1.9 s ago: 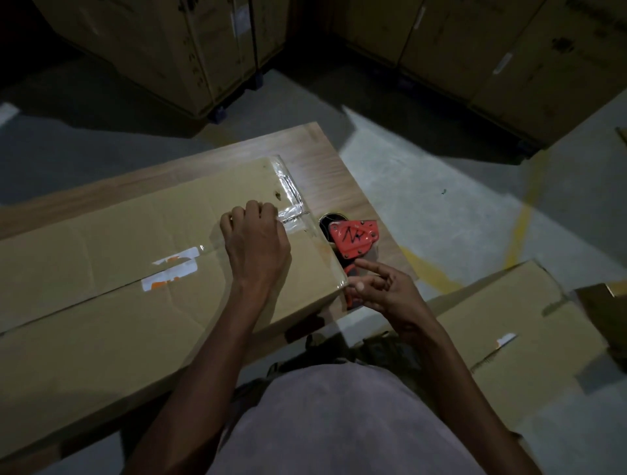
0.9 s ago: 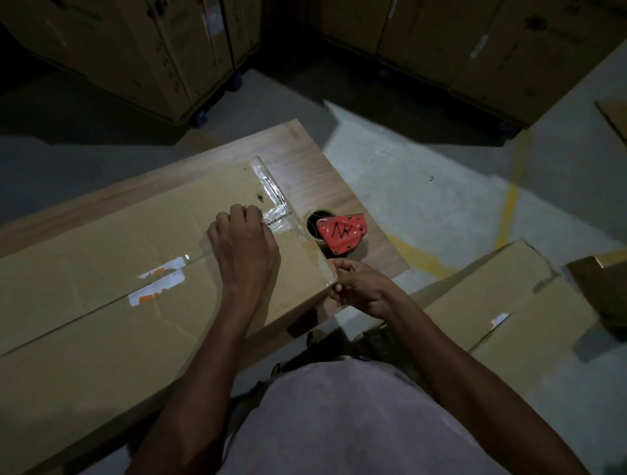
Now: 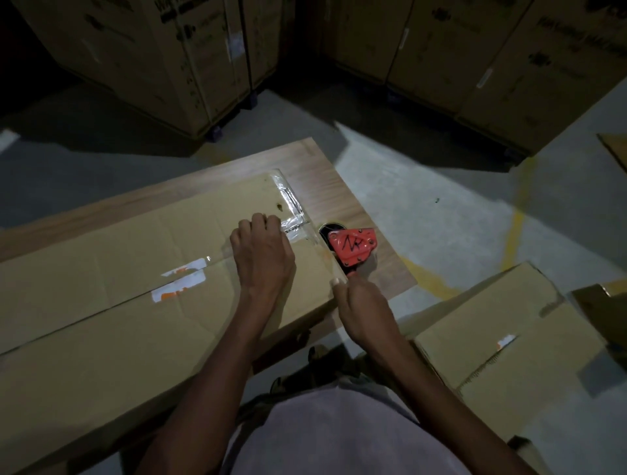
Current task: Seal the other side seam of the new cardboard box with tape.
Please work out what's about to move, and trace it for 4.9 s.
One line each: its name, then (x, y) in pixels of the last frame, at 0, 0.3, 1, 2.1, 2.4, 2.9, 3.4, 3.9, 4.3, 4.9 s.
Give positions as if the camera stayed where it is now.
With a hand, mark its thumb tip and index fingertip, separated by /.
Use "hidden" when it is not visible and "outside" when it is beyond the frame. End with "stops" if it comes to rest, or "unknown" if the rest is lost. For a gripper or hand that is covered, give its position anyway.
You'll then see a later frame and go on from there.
cardboard box with white and orange label: (167, 304) (161, 297) (161, 303) (188, 290) (185, 283) (158, 250) (140, 241) (165, 268) (192, 290) (249, 383)
left hand: (275, 235)/(272, 230) (270, 231)/(268, 225) (271, 222)/(268, 217) (179, 321)/(161, 294) (130, 342)/(86, 332) (103, 346)/(69, 325) (28, 327)/(30, 314) (42, 289)/(30, 264) (68, 329)/(2, 296) outside
right hand: (336, 278)/(342, 299) (324, 255)/(332, 278) (262, 159)/(268, 180) (257, 320)/(280, 311) (190, 311)/(261, 314) (179, 260)/(244, 243) (126, 272)/(200, 264) (170, 298)/(196, 269) (196, 332)/(233, 331) outside

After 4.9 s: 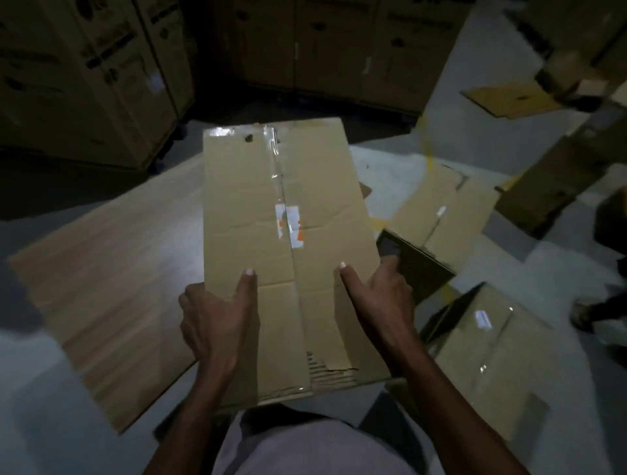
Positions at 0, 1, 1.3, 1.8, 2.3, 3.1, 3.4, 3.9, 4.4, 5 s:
cardboard box with white and orange label: (289, 250) (554, 336) (546, 331) (524, 334) (535, 335) (523, 326) stops
cardboard box with torn seam: (436, 225) (436, 225) (436, 225) (436, 225) (436, 225) (442, 220) (441, 216) (442, 206) (447, 161) (274, 176)
left hand: (251, 271)/(216, 289) (542, 302)/(502, 290) (540, 307)/(507, 298) (504, 327)/(493, 317) (519, 320)/(503, 310) (413, 225)/(389, 219) (409, 213)/(395, 212) (414, 176)/(411, 172) (400, 160)/(389, 158) (205, 221)/(190, 235)
right hand: (346, 263)/(378, 265) (622, 381)/outside (616, 377)/(622, 396) (575, 375)/(594, 384) (553, 352)/(562, 352) (458, 253)/(468, 270) (447, 246)/(466, 267) (497, 208)/(500, 215) (531, 194)/(536, 206) (361, 173)/(375, 191)

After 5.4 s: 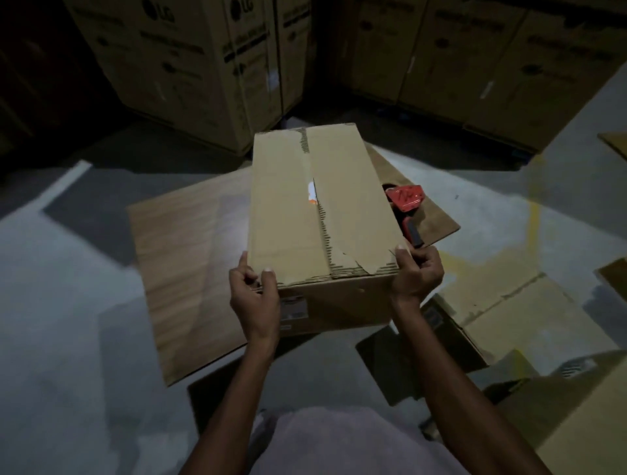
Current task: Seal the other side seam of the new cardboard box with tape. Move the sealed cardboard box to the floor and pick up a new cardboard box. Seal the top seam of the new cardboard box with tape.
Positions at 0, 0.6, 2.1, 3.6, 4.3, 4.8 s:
cardboard box with torn seam: (321, 220) (346, 208) (331, 196) (351, 206) stops
red tape dispenser: (404, 204) (404, 204) (407, 205) (396, 143) (331, 118) (318, 98)
left hand: (266, 271)/(256, 278) (361, 264)/(364, 257) (399, 209)/(376, 196) (354, 143)/(384, 168) (295, 125)/(299, 124) (278, 96)/(280, 95)
right hand: (400, 246)/(404, 260) (433, 219)/(435, 222) (401, 209)/(415, 222) (430, 171)/(423, 169) (341, 148)/(340, 148) (325, 122)/(329, 129)

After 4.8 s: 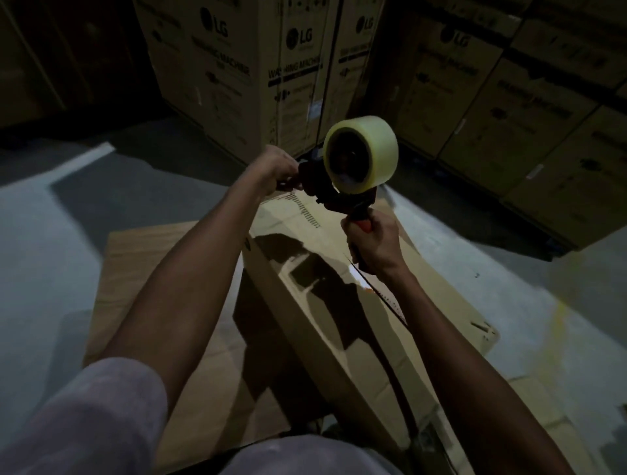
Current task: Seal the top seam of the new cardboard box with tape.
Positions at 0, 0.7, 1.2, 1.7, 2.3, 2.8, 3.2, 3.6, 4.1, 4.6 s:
red tape dispenser: (349, 178) (338, 189) (328, 196) (326, 199) (330, 196) (338, 204) (336, 212) (334, 214) (340, 213) (352, 230)
left hand: (299, 174)/(302, 173) (294, 164)/(284, 163) (293, 183)/(285, 183) (277, 198)/(273, 196) (302, 188)/(288, 200) (301, 187)/(282, 192) (299, 187)/(286, 198) (294, 206)/(301, 197) (298, 207)/(304, 200) (307, 199)/(306, 199)
right hand: (347, 222)/(351, 232) (344, 230)/(351, 235) (337, 228)/(343, 239) (333, 230)/(340, 241) (336, 230)/(344, 238) (350, 238)/(359, 247) (344, 244)/(356, 255) (345, 250)/(354, 258) (351, 249)/(359, 263) (360, 266)/(377, 276)

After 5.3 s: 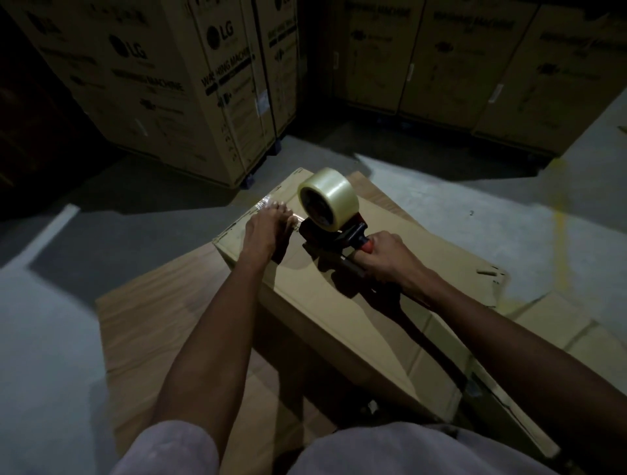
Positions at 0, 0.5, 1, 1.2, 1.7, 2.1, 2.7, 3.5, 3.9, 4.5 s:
cardboard box with torn seam: (353, 284) (355, 291) (357, 295) (362, 294) (375, 294) (379, 292) stops
red tape dispenser: (331, 220) (356, 239) (360, 241) (362, 239) (362, 239) (380, 248) (386, 245) (405, 259) (408, 254) (399, 264)
left hand: (288, 217)/(289, 214) (295, 216)/(293, 221) (308, 224)/(300, 222) (317, 226)/(305, 230) (315, 227)/(305, 226) (320, 226)/(306, 220) (335, 238)/(332, 232) (344, 235)/(335, 236) (351, 234)/(338, 243) (340, 244)/(334, 235)
right hand: (352, 254)/(367, 266) (379, 278)/(399, 285) (379, 279)/(397, 288) (376, 273)/(395, 286) (382, 275)/(400, 286) (402, 286)/(423, 297) (400, 286)/(419, 301) (415, 298)/(436, 316) (414, 296)/(436, 319) (423, 308)/(442, 322)

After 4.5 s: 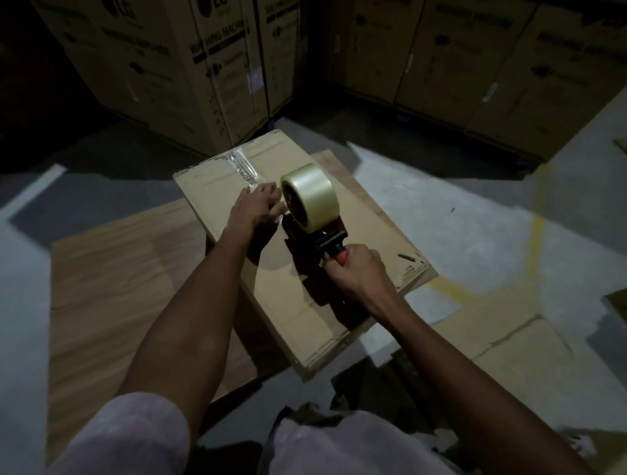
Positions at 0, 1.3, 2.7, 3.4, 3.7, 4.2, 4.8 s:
cardboard box with torn seam: (299, 245) (289, 247) (297, 254) (293, 246) (285, 236) stops
red tape dispenser: (313, 218) (338, 241) (357, 265) (344, 264) (331, 247) (336, 242) (342, 250)
left hand: (278, 205)/(276, 197) (291, 211)/(286, 200) (309, 228)/(299, 225) (304, 232)/(294, 229) (298, 221)/(287, 221) (302, 221)/(295, 219) (304, 222)/(295, 222)
right hand: (330, 261)/(346, 276) (353, 289)/(366, 297) (364, 314)/(378, 327) (357, 309)/(369, 314) (343, 288)/(355, 293) (345, 287)/(353, 290) (357, 294)/(366, 298)

